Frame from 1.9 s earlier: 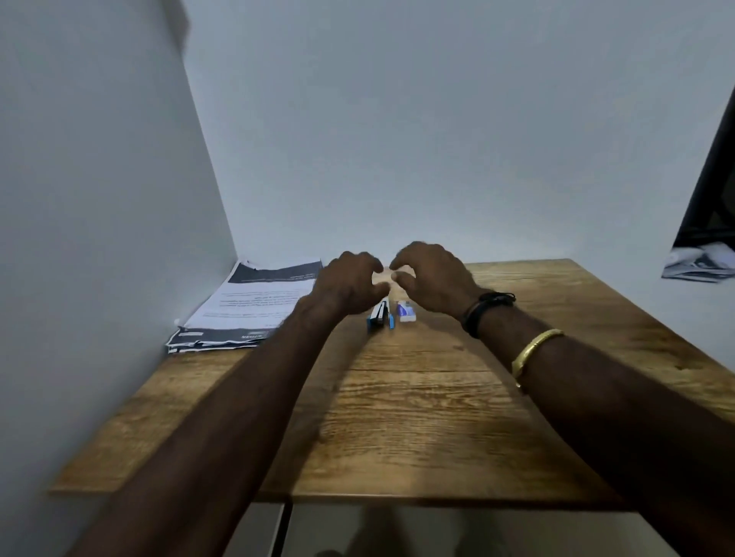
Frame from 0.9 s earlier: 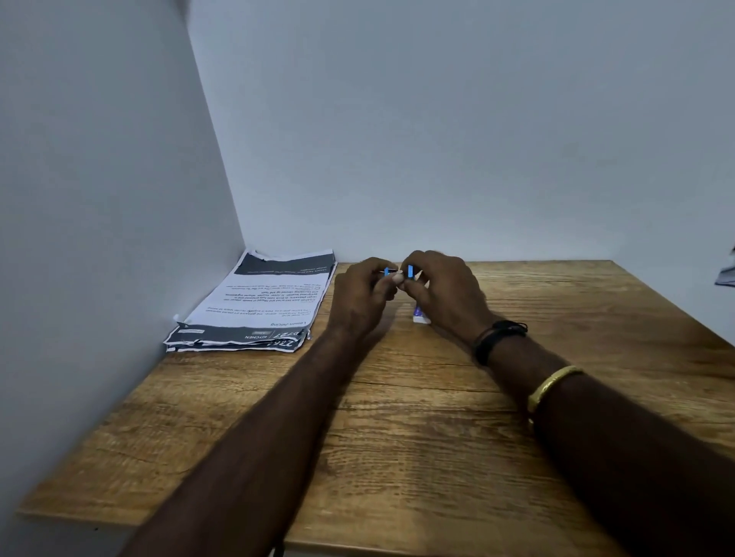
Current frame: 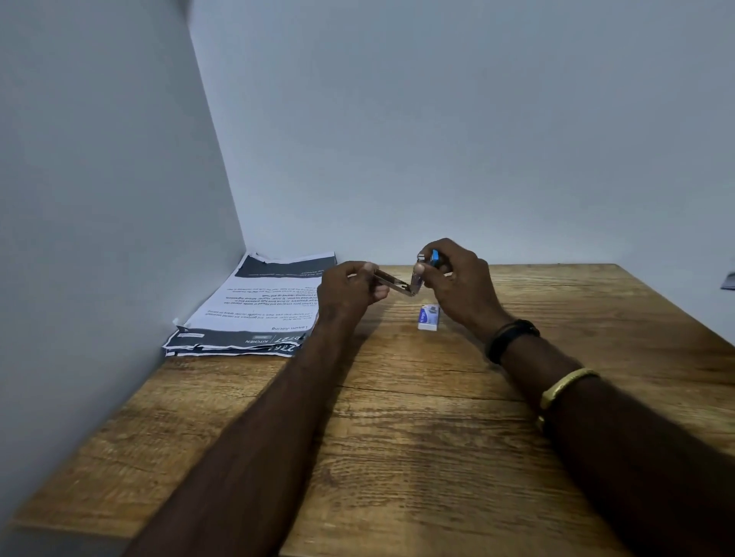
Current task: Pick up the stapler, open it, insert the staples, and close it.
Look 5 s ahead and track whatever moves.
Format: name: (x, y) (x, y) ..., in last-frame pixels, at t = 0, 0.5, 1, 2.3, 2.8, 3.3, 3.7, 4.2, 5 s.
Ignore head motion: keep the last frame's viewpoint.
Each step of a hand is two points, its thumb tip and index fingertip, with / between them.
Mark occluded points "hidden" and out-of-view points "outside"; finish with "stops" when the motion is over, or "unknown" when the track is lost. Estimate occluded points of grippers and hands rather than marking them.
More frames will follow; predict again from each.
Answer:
metal stapler with blue tips: (410, 288) (418, 287) (401, 305) (413, 296) (402, 304) (413, 301) (415, 300) (418, 298) (412, 298)
left hand: (367, 265)/(376, 272) (391, 294)/(397, 296) (406, 293)/(417, 298) (413, 281)/(414, 305) (402, 288)/(411, 290) (411, 313)/(410, 301) stops
right hand: (419, 266)/(422, 262) (446, 269)/(445, 252) (421, 270)/(423, 263) (418, 285)/(422, 283) (428, 283)/(431, 280) (435, 286)/(439, 282) (425, 292)/(434, 280) (433, 275)/(440, 274) (409, 294)/(432, 292)

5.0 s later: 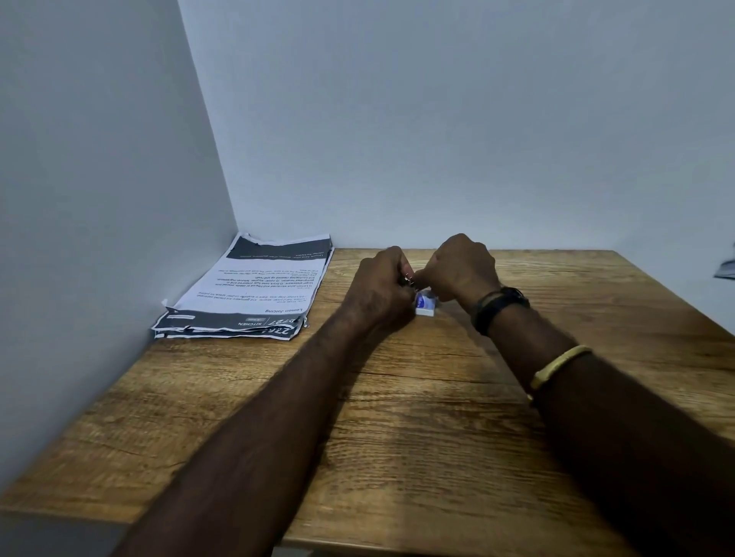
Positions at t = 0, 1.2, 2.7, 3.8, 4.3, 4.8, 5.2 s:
metal stapler with blue tips: (410, 281) (405, 281) (398, 296) (402, 293) (394, 297) stops
blue and white staple box: (425, 303) (425, 303) (425, 303) (423, 305) (433, 257) (415, 251) (406, 252)
left hand: (411, 294)/(407, 281) (393, 293)/(395, 279) (395, 295)/(393, 285) (403, 297)/(400, 276) (415, 251)/(406, 259) (407, 259)/(397, 260) (405, 257)/(394, 260)
right hand: (407, 277)/(431, 276) (423, 267)/(433, 279) (355, 441)/(346, 434) (415, 301)/(415, 296) (410, 262)/(427, 244) (411, 273)/(421, 240) (409, 269)/(418, 244)

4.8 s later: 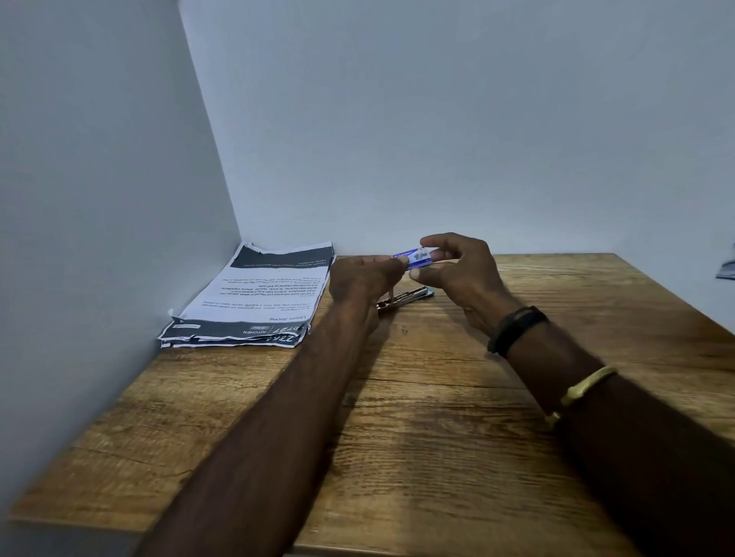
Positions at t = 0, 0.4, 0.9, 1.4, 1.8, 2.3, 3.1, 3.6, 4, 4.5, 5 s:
blue and white staple box: (416, 257) (407, 259) (403, 262) (399, 265) (398, 264) (397, 270) (401, 274) (383, 266) (380, 266) (379, 265) (382, 271)
left hand: (408, 265)/(399, 267) (407, 264)/(396, 267) (399, 265)/(394, 266) (391, 265)/(392, 267) (389, 265)/(390, 265) (388, 267)/(393, 269) (390, 271)/(396, 274) (374, 264)/(376, 265) (371, 262)/(371, 264) (370, 262)/(369, 264) (372, 268)/(372, 269)
right hand: (413, 280)/(422, 247) (410, 275)/(419, 251) (423, 267)/(420, 251) (436, 270)/(426, 261) (429, 268)/(423, 262) (423, 273)/(414, 270) (425, 271)/(425, 275) (438, 267)/(447, 259) (425, 319)/(425, 320) (399, 334)/(396, 327) (428, 264)/(427, 260)

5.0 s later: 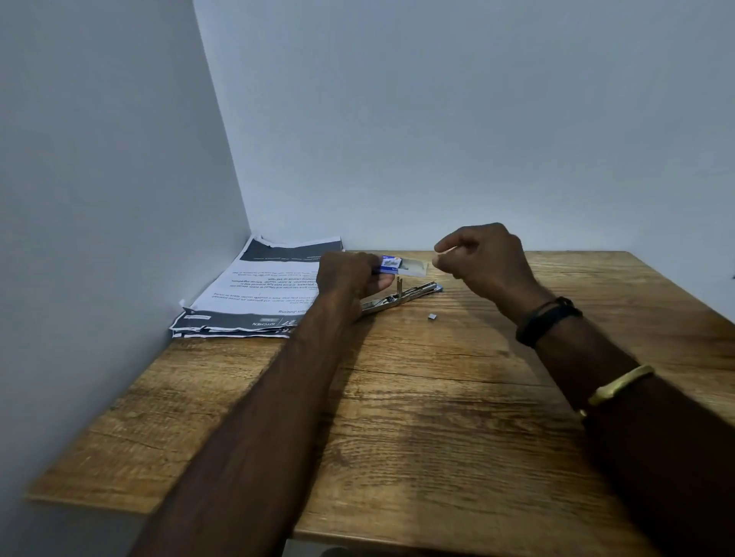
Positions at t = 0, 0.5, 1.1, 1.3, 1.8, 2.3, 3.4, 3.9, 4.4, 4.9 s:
metal stapler with blue tips: (400, 297) (400, 297) (400, 297) (400, 297) (400, 297) (400, 297) (400, 297) (400, 297) (418, 294) (409, 296)
blue and white staple box: (392, 265) (408, 269) (402, 264) (408, 267) (408, 266) (417, 266) (463, 299) (484, 319) (486, 322) (488, 326)
left hand: (382, 262)/(381, 263) (401, 266)/(401, 269) (393, 263)/(393, 264) (399, 263)/(398, 265) (399, 262)/(396, 264) (411, 259)/(407, 263) (413, 263)/(410, 268) (432, 282)/(429, 281) (414, 280)/(396, 259) (409, 302)/(399, 296)
right hand: (438, 258)/(437, 254) (426, 267)/(425, 267) (439, 267)/(436, 259) (437, 273)/(436, 266) (433, 268)/(434, 264) (433, 263)/(438, 260) (475, 300)/(481, 292) (485, 342)/(502, 326) (430, 321)/(423, 309) (443, 289)/(434, 295)

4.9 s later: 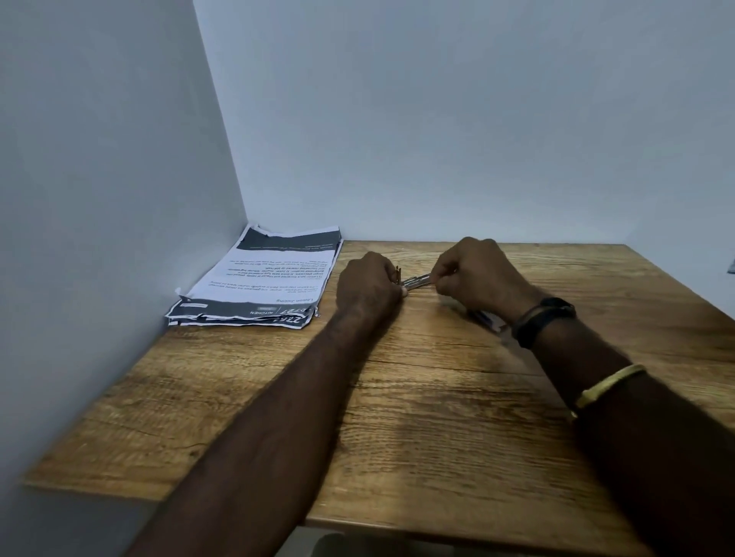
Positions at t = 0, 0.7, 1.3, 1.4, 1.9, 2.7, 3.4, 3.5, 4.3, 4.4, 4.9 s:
metal stapler with blue tips: (410, 284) (415, 289) (415, 289) (414, 288) (416, 290) (419, 291) (422, 290) (423, 290) (427, 290) (422, 291) (420, 271)
left hand: (408, 292)/(398, 286) (415, 297)/(408, 287) (412, 291)/(410, 281) (412, 291)/(410, 281) (416, 293)/(413, 282) (415, 294)/(411, 286) (414, 287)/(410, 274) (415, 283)/(413, 273) (418, 290)/(423, 273) (410, 293)/(409, 280) (409, 277)/(408, 272)
right hand: (442, 279)/(433, 285) (432, 281)/(422, 277) (432, 290)/(423, 282) (430, 289)/(422, 280) (432, 293)/(423, 282) (446, 294)/(433, 287) (452, 294)/(444, 281) (453, 294)/(444, 281) (454, 295)/(448, 283) (453, 296)/(444, 281) (453, 273)/(450, 254)

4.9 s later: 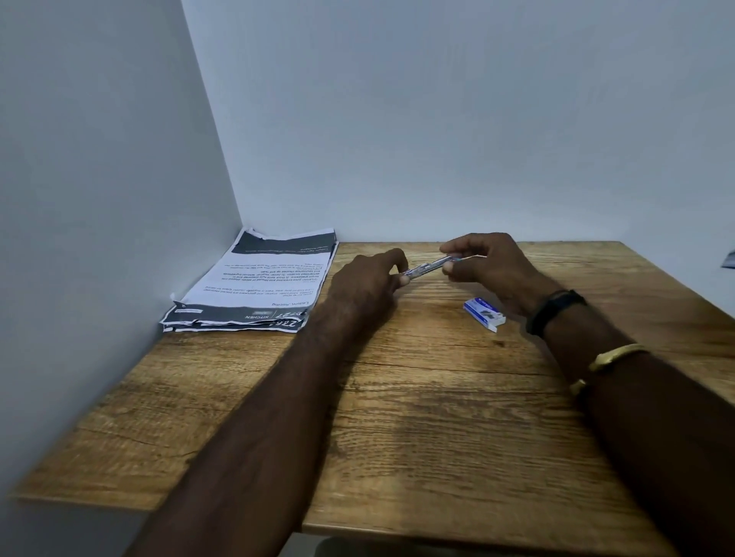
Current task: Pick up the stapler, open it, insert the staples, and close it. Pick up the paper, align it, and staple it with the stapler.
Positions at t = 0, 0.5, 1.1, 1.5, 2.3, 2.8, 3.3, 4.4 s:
metal stapler with blue tips: (416, 272) (405, 267) (424, 277) (428, 296) (445, 306) stops
printed paper sheets with dark bands: (258, 279) (258, 279) (258, 279) (258, 279) (258, 279) (258, 279) (258, 279) (284, 272)
left hand: (404, 279)/(404, 273) (399, 257)/(366, 249) (429, 242)/(420, 264) (421, 248)/(414, 278) (427, 275)/(426, 286) (427, 280)/(429, 282) (289, 258)/(291, 262) (257, 256)/(248, 245)
right hand: (449, 273)/(445, 254) (440, 267)/(439, 251) (423, 267)/(421, 241) (405, 275)/(410, 263) (430, 301)/(440, 281) (423, 297)/(438, 279) (335, 256)/(333, 261) (313, 257)/(314, 246)

